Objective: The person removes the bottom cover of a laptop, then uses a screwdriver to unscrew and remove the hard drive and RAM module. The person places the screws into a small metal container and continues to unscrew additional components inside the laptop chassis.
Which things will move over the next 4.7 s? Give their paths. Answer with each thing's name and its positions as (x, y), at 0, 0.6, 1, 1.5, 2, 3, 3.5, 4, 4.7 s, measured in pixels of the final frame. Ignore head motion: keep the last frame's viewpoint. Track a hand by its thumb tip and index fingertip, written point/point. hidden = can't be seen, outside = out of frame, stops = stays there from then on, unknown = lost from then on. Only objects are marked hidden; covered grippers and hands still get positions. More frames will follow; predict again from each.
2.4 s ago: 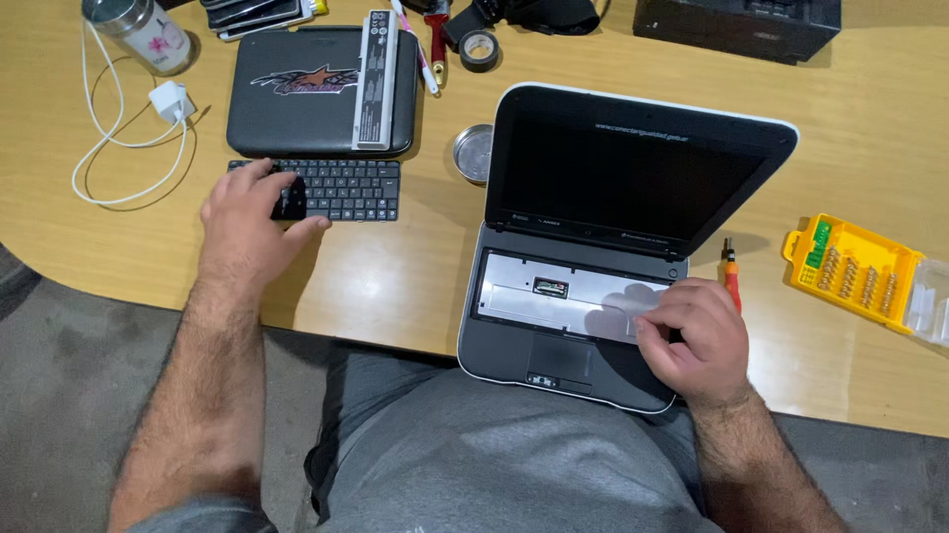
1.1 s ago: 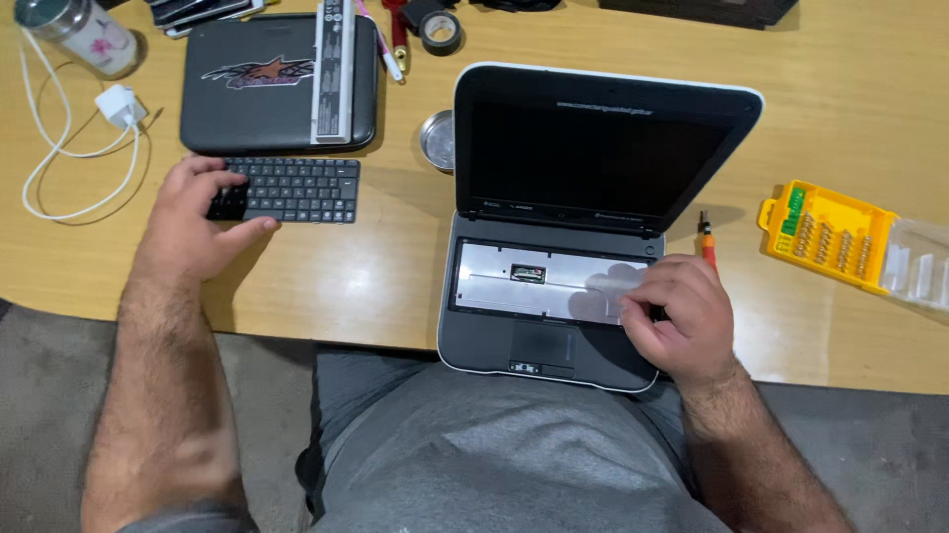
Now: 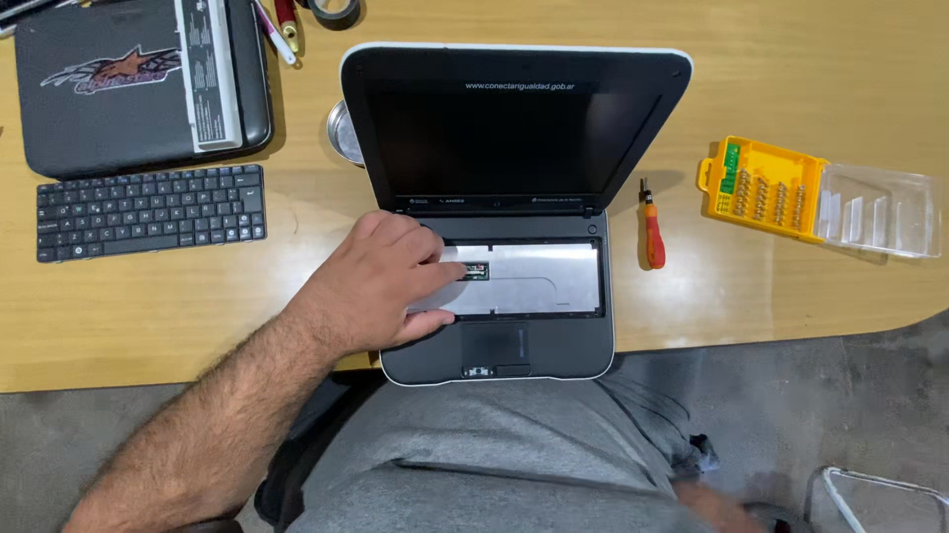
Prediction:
silver metal cover plate: (501, 280) (496, 282) (500, 283) (498, 282) (374, 300) (157, 296) (147, 289) stops
left hand: (458, 317)/(450, 274) (464, 323)/(443, 275) (463, 333)/(455, 274) (466, 319)/(460, 271) (332, 347)/(323, 303) (126, 341)/(113, 300) (147, 319)/(112, 257) (402, 259)/(367, 214) (416, 261)/(411, 217)

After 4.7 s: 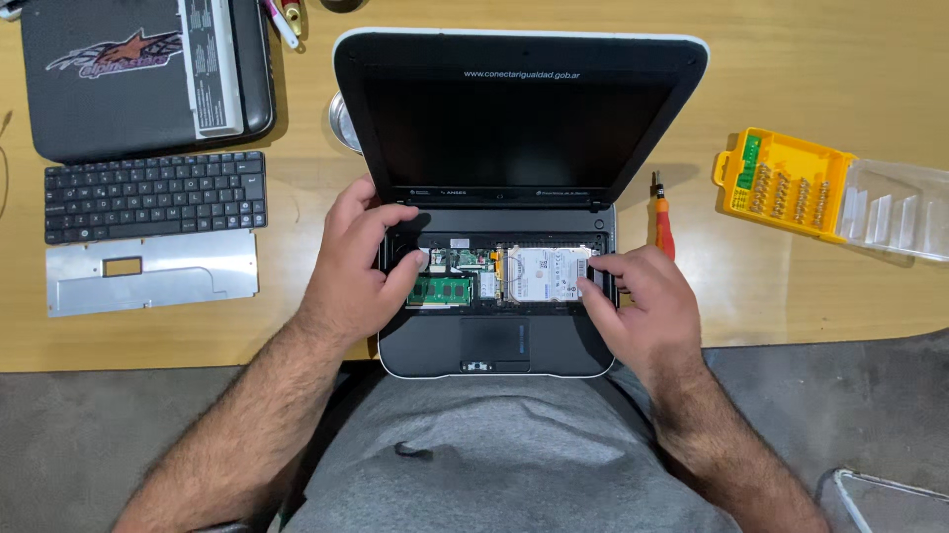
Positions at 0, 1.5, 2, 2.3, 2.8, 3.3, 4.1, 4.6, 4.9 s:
black and white laptop: (504, 207) (503, 204) (501, 201) (499, 199) (493, 195) (493, 195) (493, 195) (492, 184) (492, 184)
orange-red screwdriver: (663, 221) (663, 221) (663, 221) (663, 221) (663, 221) (658, 225) (691, 181) (643, 218) (645, 212)
left hand: (417, 252)/(412, 207) (393, 172)/(398, 164) (395, 168)/(402, 158) (401, 164)/(406, 154) (354, 155)/(371, 144) (365, 161)/(377, 152) (364, 162)/(360, 144) (381, 177)/(382, 161) (385, 186)/(383, 170)
right hand: (588, 279)/(594, 262) (585, 285)/(592, 274) (586, 283)/(591, 272) (585, 285)/(591, 273) (632, 267)/(638, 263) (647, 258)/(674, 241) (700, 189)/(729, 151) (634, 221)/(640, 195) (633, 217)/(642, 195)

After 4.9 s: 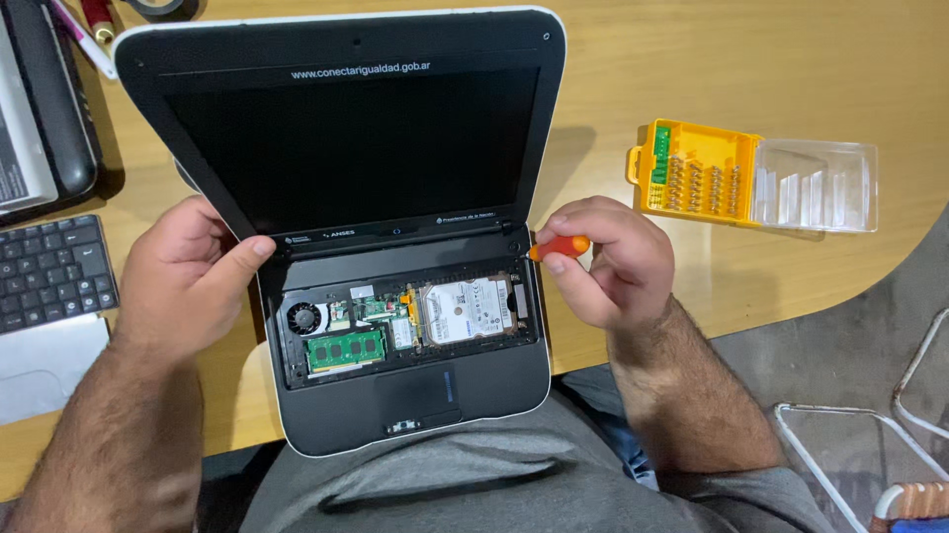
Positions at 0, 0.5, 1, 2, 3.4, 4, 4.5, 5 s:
black and white laptop: (385, 237) (383, 233) (386, 237) (393, 226) (388, 251) (385, 256) stops
orange-red screwdriver: (560, 247) (601, 222) (582, 234) (564, 213) (562, 344) (556, 361) (538, 365) (568, 373)
left hand: (265, 241)/(259, 222) (258, 251)/(251, 231) (250, 256)/(242, 219) (247, 260)/(225, 273) (264, 238)/(244, 219) (262, 234)/(242, 217) stops
right hand: (549, 252)/(555, 230) (595, 200)/(591, 192) (579, 201)/(567, 197) (561, 186)/(543, 186) (581, 356)/(584, 340) (564, 385)/(554, 358) (564, 374)/(546, 367) (586, 373)/(579, 364)

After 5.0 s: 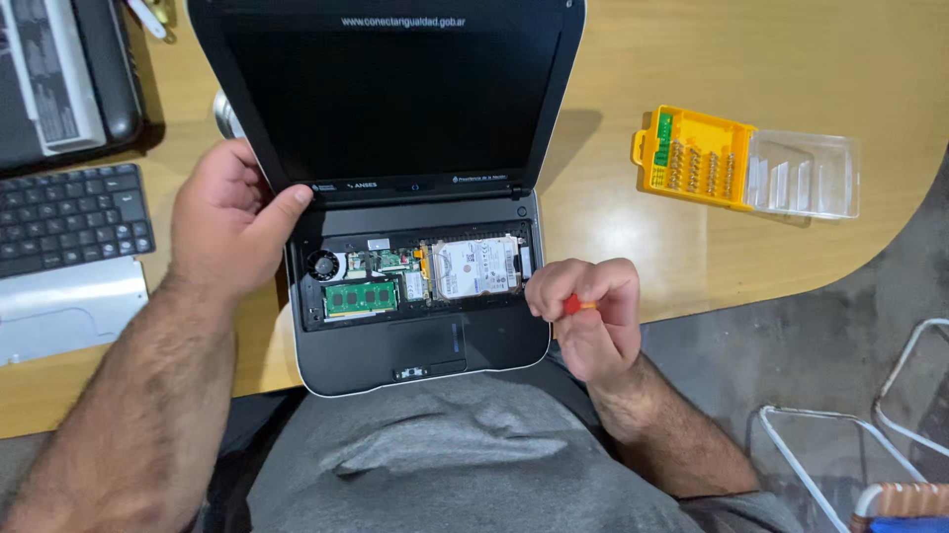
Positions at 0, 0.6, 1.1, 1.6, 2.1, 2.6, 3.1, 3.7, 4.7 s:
small round metal container: (227, 114) (227, 114) (236, 122) (236, 123) (228, 198) (221, 208) stops
left hand: (302, 191)/(282, 163) (306, 194)/(286, 166) (212, 156)/(220, 104) (238, 168)/(245, 156) (221, 239)/(219, 235) (389, 323)/(395, 284) (566, 318)/(556, 300) (559, 314)/(553, 302) (556, 312)/(548, 289)
right hand: (588, 308)/(582, 302) (589, 309)/(571, 304) (596, 300)/(571, 297) (590, 300)/(549, 314) (592, 299)/(573, 290) (574, 310)/(560, 298) (593, 290)/(557, 286) (581, 303)/(564, 287) (559, 299)/(570, 267)

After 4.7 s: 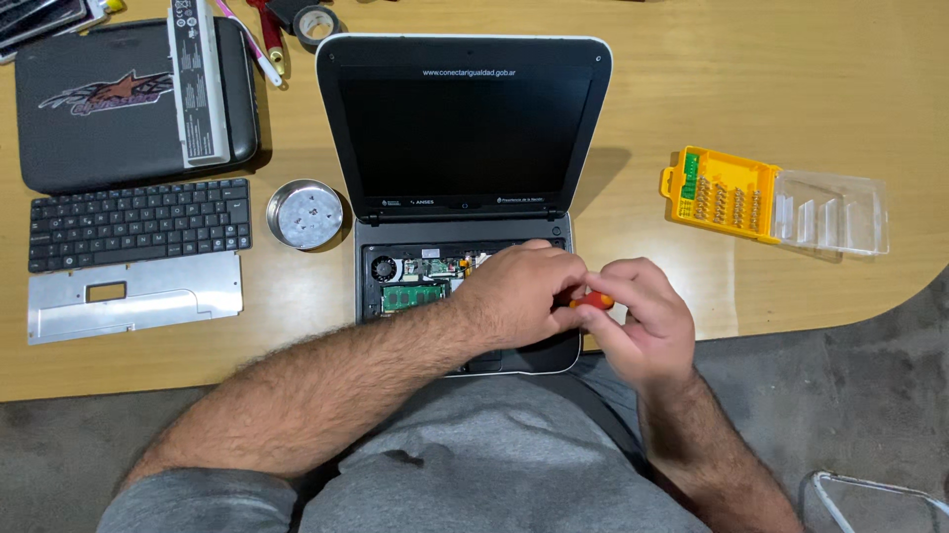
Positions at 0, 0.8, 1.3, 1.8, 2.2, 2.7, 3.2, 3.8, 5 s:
orange-red screwdriver: (592, 301) (621, 302) (615, 306) (585, 306) (572, 311) (488, 301) (491, 298) (460, 303) (438, 302)
left hand: (580, 316)/(573, 296) (557, 322)/(560, 296) (475, 277)/(474, 275) (304, 217)/(300, 206) (360, 266)/(360, 252) (376, 297)/(382, 288) (341, 290)/(362, 268) (342, 291)/(364, 274) (385, 301)/(392, 288)
right hand: (583, 304)/(593, 274) (641, 309)/(654, 272) (638, 321)/(659, 286) (606, 315)/(622, 282) (597, 323)/(610, 289) (494, 305)/(487, 279) (501, 304)/(497, 274) (466, 312)/(452, 282) (452, 308)/(432, 310)

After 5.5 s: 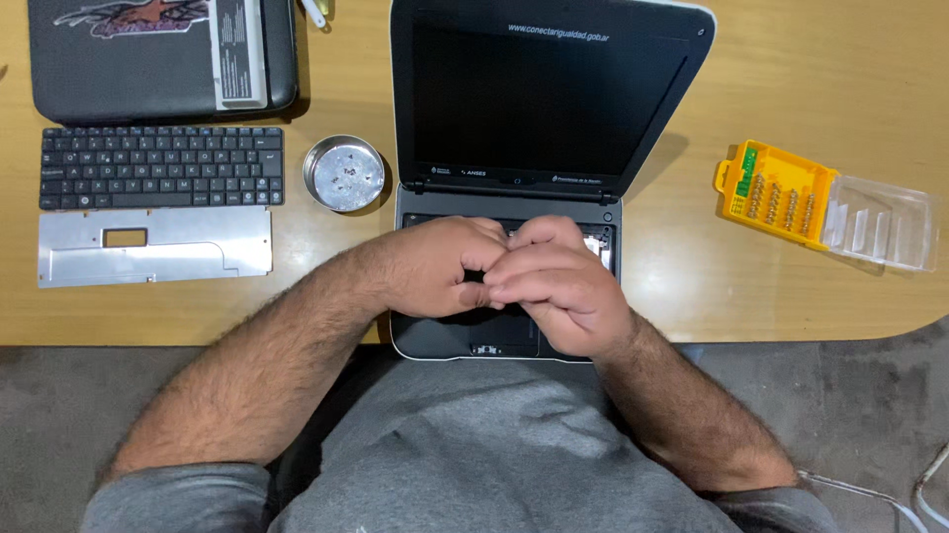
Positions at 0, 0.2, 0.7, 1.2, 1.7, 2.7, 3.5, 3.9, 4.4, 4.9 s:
orange-red screwdriver: (497, 295) (506, 285) (508, 288) (511, 291) (513, 294) (517, 293) (541, 271) (549, 266) (546, 262) (536, 268)
left hand: (509, 303)/(491, 299) (520, 309)/(501, 286) (522, 309)/(500, 295) (520, 307)/(498, 285) (516, 307)/(499, 290) (515, 306)/(499, 280) (485, 274)/(497, 260) (500, 275)/(490, 269) (342, 175)/(337, 172) (368, 217)/(368, 219)
right hand: (511, 296)/(490, 296) (504, 314)/(493, 298) (517, 294)/(496, 292) (499, 310)/(497, 298) (514, 310)/(501, 287) (505, 306)/(502, 282) (551, 278)/(549, 251) (563, 272)/(566, 249) (557, 265)/(562, 241) (540, 279)/(541, 253)

